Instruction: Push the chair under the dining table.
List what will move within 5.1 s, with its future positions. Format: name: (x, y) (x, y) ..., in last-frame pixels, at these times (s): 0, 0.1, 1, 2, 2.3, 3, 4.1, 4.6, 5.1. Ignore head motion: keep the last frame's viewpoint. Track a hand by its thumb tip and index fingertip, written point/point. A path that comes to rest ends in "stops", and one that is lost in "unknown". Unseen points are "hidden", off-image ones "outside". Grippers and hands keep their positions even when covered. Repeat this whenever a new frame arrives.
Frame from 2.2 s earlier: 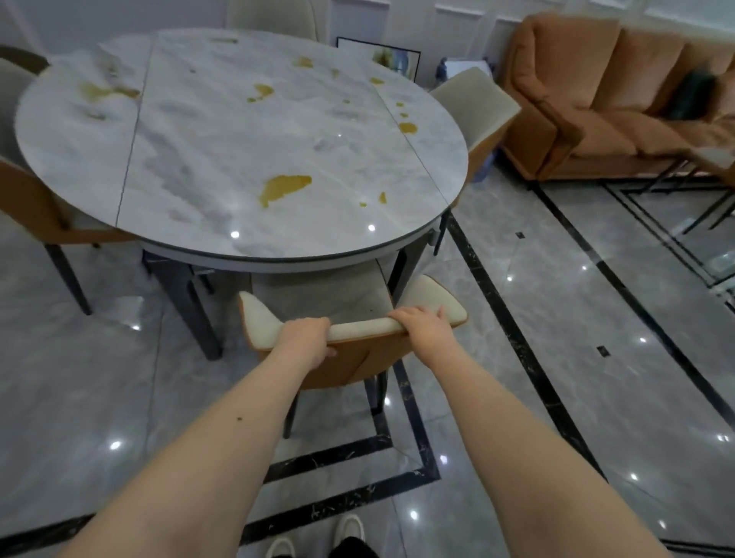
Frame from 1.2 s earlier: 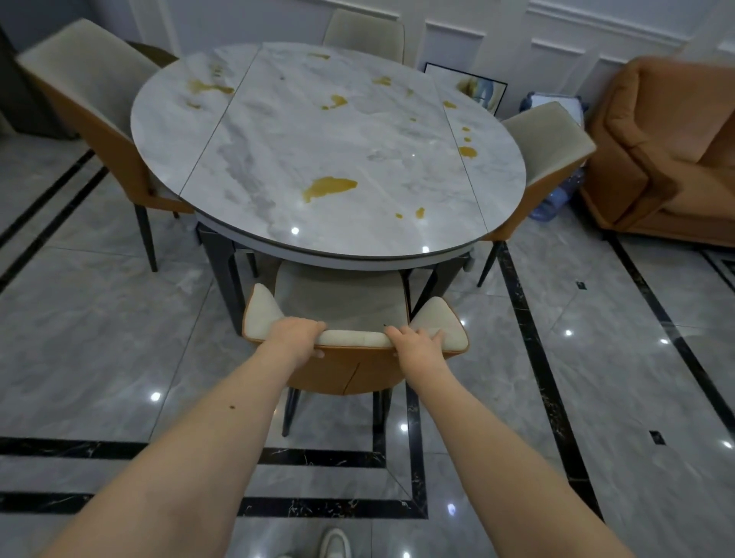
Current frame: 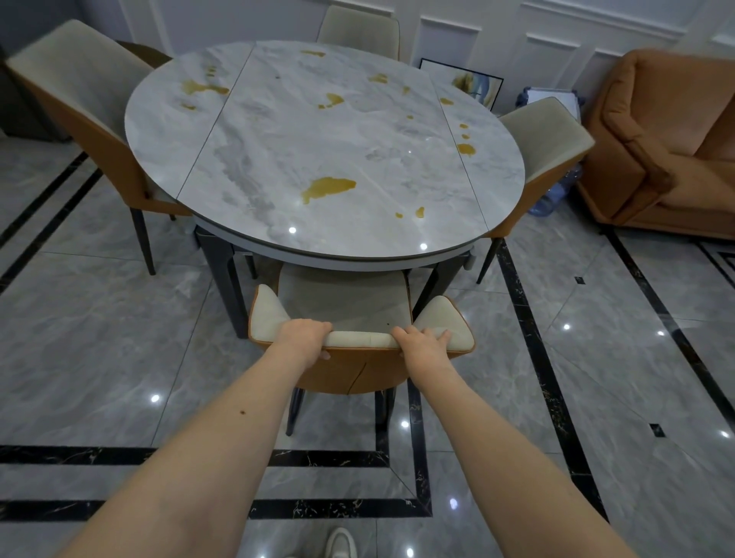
orange and beige dining chair: (357, 344) (357, 344) (357, 344) (588, 163) stops
orange and beige dining chair: (544, 153) (544, 153) (544, 153) (544, 153) (544, 153) (544, 153) (544, 153) (545, 134) (537, 153)
left hand: (330, 348)/(327, 330) (330, 348)/(327, 330) (330, 349)/(326, 332) (440, 334)/(421, 315) (545, 306)/(527, 295) (645, 240)/(622, 237) (601, 127)/(589, 131) (580, 118)/(561, 125) (582, 107)/(555, 131)
right hand: (409, 364)/(392, 333) (409, 364)/(392, 333) (411, 364)/(393, 334) (479, 348)/(474, 318) (583, 333)/(581, 307) (687, 256)/(682, 236) (624, 133)/(614, 121) (581, 114)/(568, 103) (560, 124)/(546, 121)

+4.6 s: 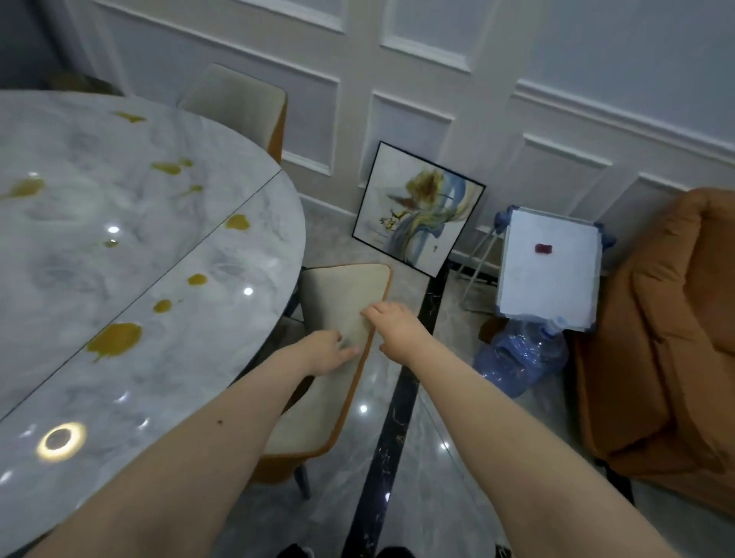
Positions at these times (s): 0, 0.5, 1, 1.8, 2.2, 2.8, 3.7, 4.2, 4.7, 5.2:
orange and beige dining chair: (331, 339) (325, 366) (322, 363) (340, 375) (340, 374) (343, 374) (354, 373) (358, 370) (361, 371) (367, 372)
left hand: (359, 347)/(340, 340) (383, 320)/(344, 342) (366, 376)/(329, 369) (365, 408)/(341, 400) (359, 411)/(336, 399) (354, 414)/(336, 404) (364, 418)/(344, 407) (359, 417)/(342, 408) (360, 418)/(342, 407) (364, 420)/(349, 410)
right hand: (381, 335)/(361, 302) (371, 326)/(345, 312) (368, 322)/(352, 314) (387, 335)/(374, 329) (384, 339)/(369, 331) (388, 338)/(366, 329) (392, 336)/(378, 331) stops

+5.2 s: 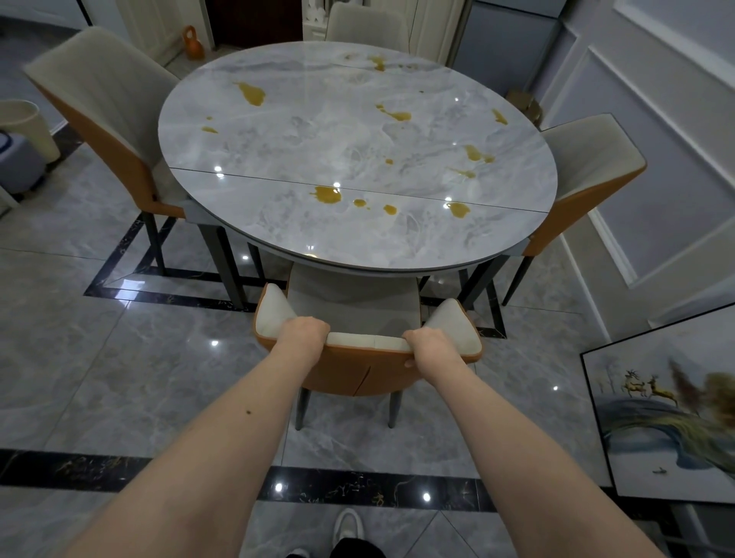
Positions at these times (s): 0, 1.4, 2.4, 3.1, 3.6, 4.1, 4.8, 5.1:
orange and beige dining chair: (364, 346) (361, 348) (705, 79) stops
orange and beige dining chair: (590, 171) (590, 171) (590, 171) (590, 171) (590, 171) (590, 171) (599, 151) (587, 160)
left hand: (312, 346)/(320, 334) (311, 352)/(318, 331) (529, 334)/(522, 311) (631, 275)/(622, 269) (661, 204)/(652, 201) (671, 152)/(658, 152) (634, 146)/(609, 151) (638, 145)/(609, 155)
right hand: (410, 357)/(408, 344) (408, 363)/(408, 339) (595, 367)/(595, 336) (694, 306)/(692, 286) (708, 225)/(705, 212) (699, 174)/(689, 162) (638, 134)/(620, 121) (619, 138)/(600, 137)

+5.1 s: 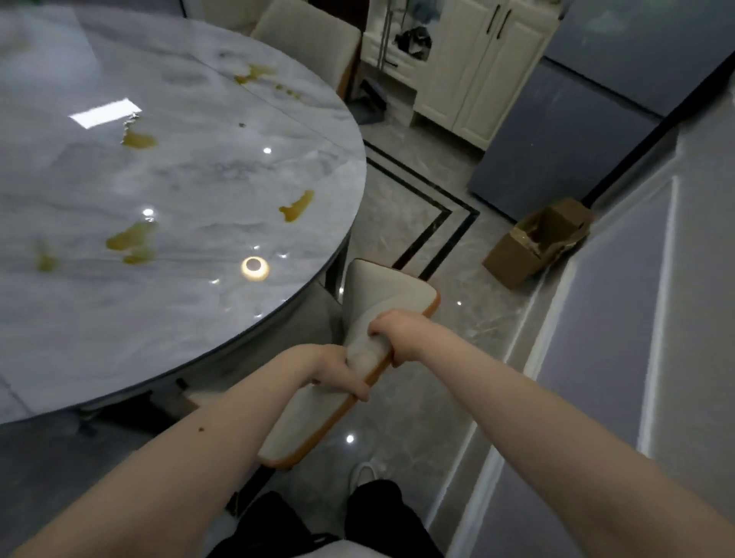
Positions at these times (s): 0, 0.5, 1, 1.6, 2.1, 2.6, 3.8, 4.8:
orange and beige dining chair: (339, 357) (339, 358) (334, 357) (335, 360) (350, 361) (359, 362) (362, 361) (366, 360)
left hand: (372, 398)/(349, 376) (375, 396)/(349, 379) (365, 397)/(340, 367) (345, 402)/(341, 380) (360, 405)/(357, 389) (373, 405)/(365, 393) (379, 408)/(367, 390) (385, 405)/(367, 389)
right hand: (389, 355)/(372, 330) (388, 364)/(367, 346) (388, 365)/(360, 344) (398, 358)/(368, 348) (408, 354)/(385, 350) (418, 357)/(393, 352) stops

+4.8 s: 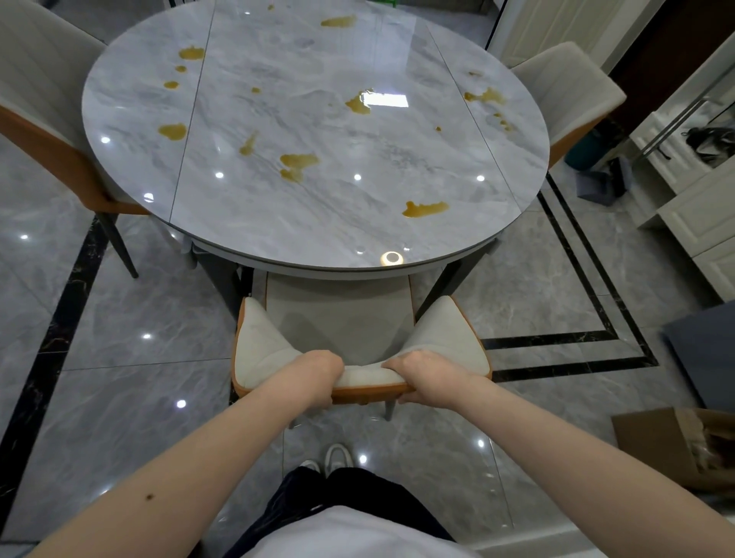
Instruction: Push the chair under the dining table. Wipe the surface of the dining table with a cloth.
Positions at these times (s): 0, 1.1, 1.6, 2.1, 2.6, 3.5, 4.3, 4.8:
orange and beige dining chair: (359, 357) (378, 343) stops
left hand: (331, 396)/(334, 375) (557, 295)/(546, 275) (690, 237)/(678, 220) outside outside outside outside outside
right hand: (395, 397)/(381, 368) (594, 290)/(580, 268) (726, 243)/(717, 224) outside outside outside outside outside

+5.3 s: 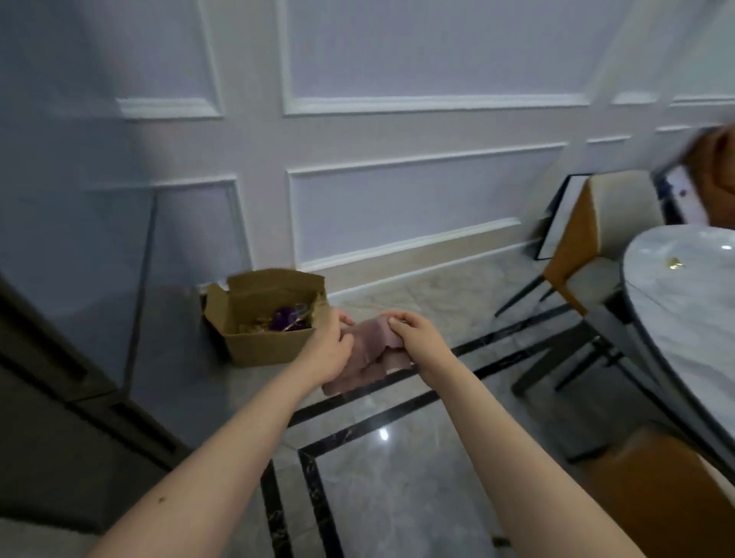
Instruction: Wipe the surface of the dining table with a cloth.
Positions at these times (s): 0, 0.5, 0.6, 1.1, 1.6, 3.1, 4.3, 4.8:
mauve cleaning cloth: (370, 354) (523, 306) (531, 291) (588, 250) (656, 262) (693, 259) (664, 264) (674, 263)
left hand: (349, 330)/(353, 322) (541, 283)/(525, 290) (545, 274)/(536, 277) (590, 232)/(594, 242) (658, 237)/(650, 245) (668, 242)/(672, 242) stops
right hand: (390, 321)/(378, 320) (553, 284)/(534, 284) (567, 272)/(548, 272) (608, 245)/(612, 241) (689, 260)/(688, 263) (682, 249)/(689, 252) (651, 256)/(663, 254) (667, 254)/(683, 256)

